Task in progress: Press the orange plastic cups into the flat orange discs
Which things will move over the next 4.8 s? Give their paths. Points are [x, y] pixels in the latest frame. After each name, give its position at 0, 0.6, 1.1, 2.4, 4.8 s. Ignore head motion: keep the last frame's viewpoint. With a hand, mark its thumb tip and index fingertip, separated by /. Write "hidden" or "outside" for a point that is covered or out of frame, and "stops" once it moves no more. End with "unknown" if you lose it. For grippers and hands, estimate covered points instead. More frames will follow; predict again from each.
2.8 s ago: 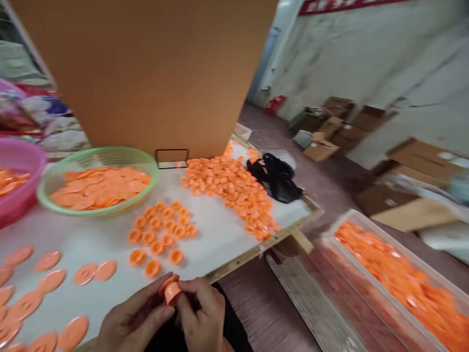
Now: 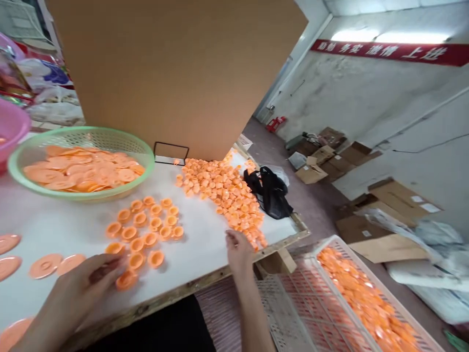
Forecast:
flat orange disc: [71, 264] [93, 290] [57, 290] [57, 287] hidden
small orange cup: hidden [191, 234] [83, 274] [71, 281] hidden
bunch of assembled orange cups: [145, 230] [145, 230] [145, 230] [145, 230] [142, 202]
right hand: [228, 235]/[225, 231] [195, 237]/[194, 239] [89, 277]/[78, 294] [104, 281]/[92, 270] [157, 190]/[159, 181]

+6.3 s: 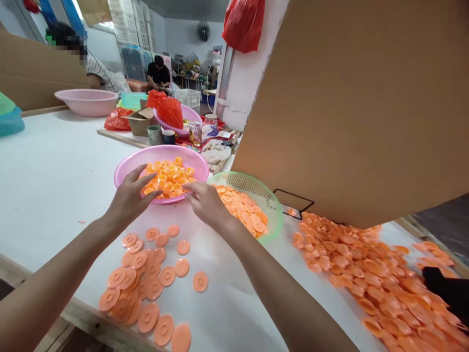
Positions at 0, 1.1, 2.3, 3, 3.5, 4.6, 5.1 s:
pile of flat orange discs: [143, 284] [218, 319] [230, 326] [230, 326] [230, 326] [228, 329] [223, 332]
flat orange disc: hidden [199, 234] [199, 247] [193, 251] [193, 256] stops
flat orange disc: hidden hidden [275, 273] [267, 262] stops
flat orange disc: hidden hidden [264, 289] [263, 289] [281, 282] [276, 279] [276, 279]
left hand: [160, 193]/[158, 178] [168, 292]/[170, 259] [200, 258]/[203, 252] [200, 255]/[198, 243] [203, 272]/[203, 269] [248, 297]/[250, 291] [248, 301]/[256, 304]
right hand: [189, 197]/[182, 193] [243, 322]/[244, 279] [280, 279]/[271, 272] [271, 295]/[263, 280] [292, 290]/[284, 280] [290, 331]/[282, 310] [271, 328]/[272, 323]

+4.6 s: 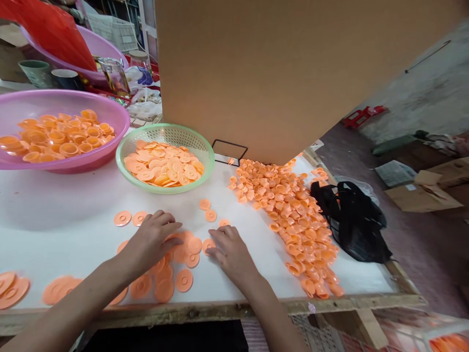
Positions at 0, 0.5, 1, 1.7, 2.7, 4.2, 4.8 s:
pile of flat orange discs: [165, 264] [166, 267] [153, 269] [153, 269] [153, 269] [138, 269] [151, 251]
left hand: [177, 235]/[180, 230] [181, 238]/[187, 238] [173, 225]/[178, 226] [164, 233]/[176, 230] [106, 239]/[110, 241] [118, 264]/[127, 254] [144, 271]/[144, 277]
right hand: [214, 246]/[209, 235] [199, 250]/[199, 246] [219, 248]/[214, 242] [217, 254]/[209, 251] [177, 246]/[167, 240] [152, 269]/[151, 263] [191, 266]/[183, 263]

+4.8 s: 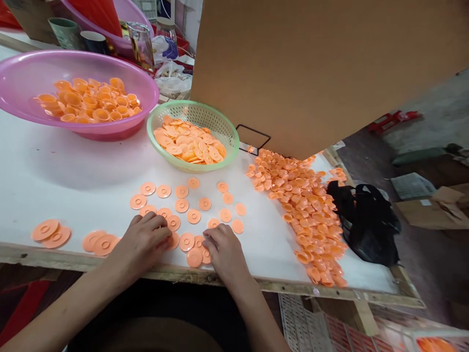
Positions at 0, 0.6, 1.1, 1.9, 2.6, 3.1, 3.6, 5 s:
left hand: [169, 236]/[169, 242] [188, 251]/[194, 256] [124, 237]/[133, 238] [100, 223]/[96, 228] [38, 221]/[48, 221] [84, 201]/[89, 195] [106, 213]/[101, 216] [213, 196]/[226, 191]
right hand: [210, 239]/[203, 236] [220, 255]/[213, 255] [207, 247]/[203, 250] [126, 230]/[117, 243] [151, 246]/[139, 256] [167, 251]/[155, 256] [229, 236]/[222, 235] [269, 190]/[264, 183]

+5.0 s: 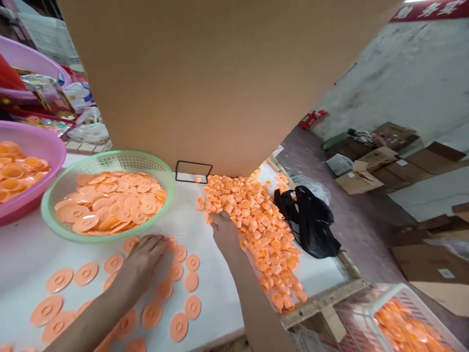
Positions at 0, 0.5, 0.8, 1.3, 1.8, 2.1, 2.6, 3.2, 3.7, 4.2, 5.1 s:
flat orange disc: [170, 242] [176, 234] [166, 233] [169, 228] [171, 221] stops
small orange cup: [210, 219] [182, 228] [167, 227] [169, 224] [171, 220] stops
flat orange disc: [180, 253] [180, 253] [180, 253] [180, 253] [180, 253] [187, 245] [188, 246] [189, 244] [190, 241] [189, 234] [189, 234]
small orange cup: hidden hidden hidden hidden [211, 227] [208, 233] [203, 244] [193, 243] [190, 240] [189, 233] [189, 233]
flat orange disc: [193, 262] [193, 262] [193, 262] [193, 262] [193, 262] [193, 262] [193, 262] [193, 262] [193, 262] [198, 254] [194, 253]
small orange cup: hidden hidden hidden hidden hidden hidden hidden hidden hidden [210, 249] [199, 252]
left hand: [156, 254]/[171, 243] [177, 240]/[179, 244] [176, 238]/[181, 237] [181, 231]/[181, 238] [174, 246]/[182, 246] [185, 245]/[189, 246] [184, 248]/[187, 248] [185, 244]/[190, 244] [185, 238]/[189, 241] [192, 257]/[196, 259] [190, 255]/[194, 257]
right hand: [218, 224]/[211, 219] [190, 237]/[183, 240] [186, 240]/[178, 247] [185, 242]/[178, 249] [207, 226]/[206, 223] [221, 230]/[217, 232] [202, 243]/[200, 240] [193, 242]/[193, 246] [210, 228]/[209, 232] [211, 246]/[211, 253] [203, 251]/[202, 254]

